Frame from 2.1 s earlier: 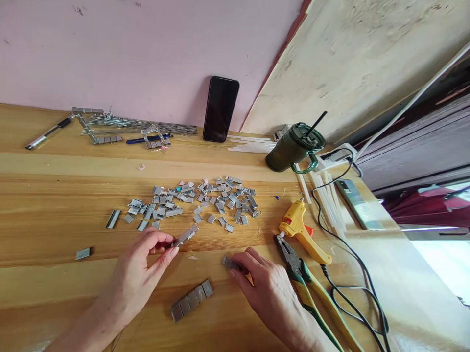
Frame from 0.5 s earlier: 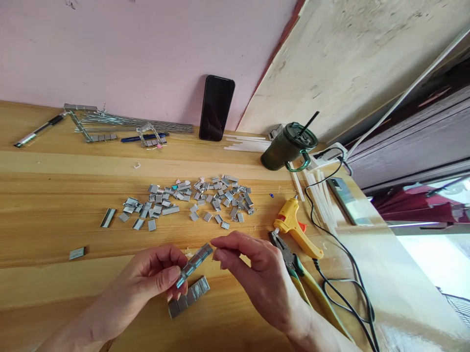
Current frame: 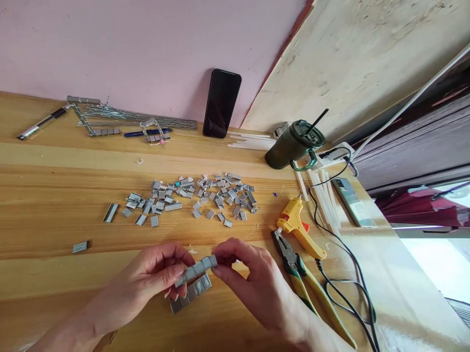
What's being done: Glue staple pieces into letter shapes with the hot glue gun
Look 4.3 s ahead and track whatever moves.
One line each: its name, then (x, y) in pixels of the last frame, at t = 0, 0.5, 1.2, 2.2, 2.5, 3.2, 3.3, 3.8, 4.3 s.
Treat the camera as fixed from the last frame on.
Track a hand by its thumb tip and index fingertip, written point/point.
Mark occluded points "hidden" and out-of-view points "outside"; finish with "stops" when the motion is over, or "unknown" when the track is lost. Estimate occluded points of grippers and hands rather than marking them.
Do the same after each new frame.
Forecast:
long narrow glued staple strip: (196, 270) (191, 268) (186, 251) (187, 250) (170, 241) (167, 237) (169, 239) (182, 246) (187, 245)
left hand: (187, 262)/(194, 271) (194, 270)/(196, 272) (181, 255)/(186, 251) (183, 249)/(184, 251) (175, 238)/(175, 237) (174, 234)/(172, 232) (175, 236)/(175, 235) (181, 244)/(184, 244) (182, 243)/(185, 248)
right hand: (215, 265)/(211, 261) (209, 275)/(202, 270) (206, 254)/(199, 252) (201, 249)/(196, 250) (203, 243)/(198, 241) (193, 280)/(192, 280) (195, 276)/(200, 288) (194, 247)/(196, 246) (192, 244)/(196, 250)

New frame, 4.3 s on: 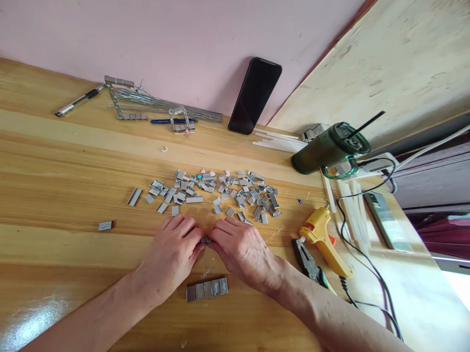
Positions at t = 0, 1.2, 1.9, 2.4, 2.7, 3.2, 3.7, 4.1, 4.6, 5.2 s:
long narrow glued staple strip: (204, 240) (205, 241) (199, 239) (201, 236) (201, 236) (198, 239) (201, 234) (198, 227) (198, 236) (199, 238)
left hand: (200, 236)/(203, 242) (200, 236)/(202, 245) (194, 242)/(196, 239) (195, 235)/(198, 240) (192, 231)/(197, 237) (193, 227)/(199, 231) (193, 230)/(199, 232) (197, 234)/(198, 232) (199, 242)/(202, 245) (204, 244)/(205, 245)
right hand: (209, 238)/(213, 246) (209, 238)/(212, 248) (212, 242)/(214, 243) (211, 236)/(211, 241) (208, 233)/(208, 238) (207, 241)/(205, 241) (212, 236)/(210, 237) (238, 236)/(230, 221) (219, 266)/(214, 258) (223, 261)/(215, 255)

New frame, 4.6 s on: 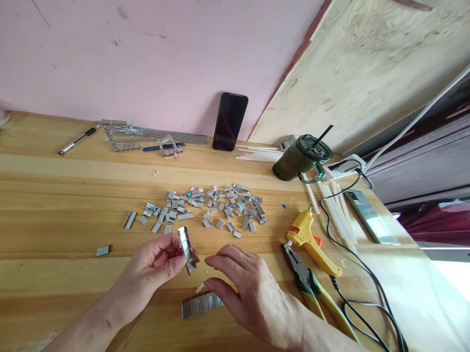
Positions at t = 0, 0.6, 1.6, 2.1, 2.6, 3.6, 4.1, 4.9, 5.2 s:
long narrow glued staple strip: (187, 249) (186, 251) (177, 312) (175, 325) (178, 327) (198, 282) (207, 282) (216, 304) (214, 296)
short glued staple strip: hidden hidden (240, 266) (240, 266) (240, 266) (239, 263) (245, 281) (261, 294) (251, 284)
left hand: (187, 255)/(191, 258) (190, 256)/(193, 257) (176, 313)/(187, 311) (170, 316)/(183, 314) (171, 317)/(188, 309) (191, 287)/(198, 285) (196, 296)/(208, 285) (205, 312)/(219, 313) (198, 308)/(219, 291)
right hand: (206, 276)/(203, 270) (210, 271)/(205, 266) (242, 318)/(230, 304) (231, 313)/(222, 306) (218, 305)/(215, 302) (246, 269)/(239, 268) (251, 278)/(239, 286) (258, 306)/(245, 302) (248, 290)/(232, 282)

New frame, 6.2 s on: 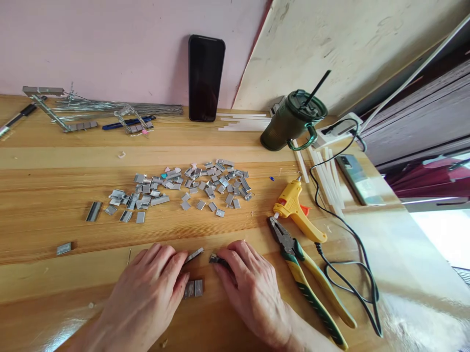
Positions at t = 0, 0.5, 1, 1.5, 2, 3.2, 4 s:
long narrow glued staple strip: (191, 257) (198, 254) (200, 254) (202, 254) (203, 254) (190, 268) (185, 264)
short glued staple strip: (217, 259) (214, 254) (211, 252) (210, 251) (210, 252) (214, 269) (224, 254)
left hand: (181, 266)/(188, 258) (191, 254)/(195, 256) (193, 255)/(199, 255) (195, 256)/(200, 259) (197, 258)/(202, 255) (193, 270)/(212, 266) (194, 267)/(200, 259)
right hand: (220, 260)/(217, 260) (219, 260)/(213, 256) (217, 254)/(209, 259) (218, 256)/(207, 261) (216, 255)/(208, 265) (216, 274)/(205, 262) (239, 252)/(230, 242)

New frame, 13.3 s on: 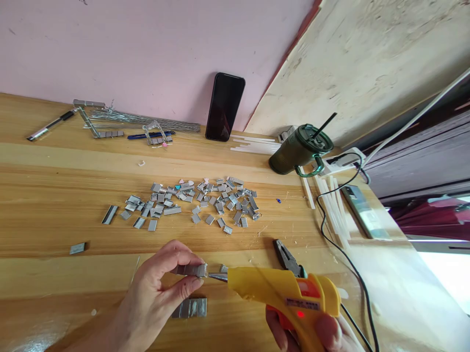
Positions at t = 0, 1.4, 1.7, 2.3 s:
long narrow glued staple strip: (189, 270) (190, 273) (187, 266) (184, 261)
yellow hot glue gun: hidden hidden (300, 273) (273, 227)
left hand: (202, 276)/(205, 273) (203, 278)/(205, 276) (198, 271)/(201, 267) (192, 264)/(194, 263)

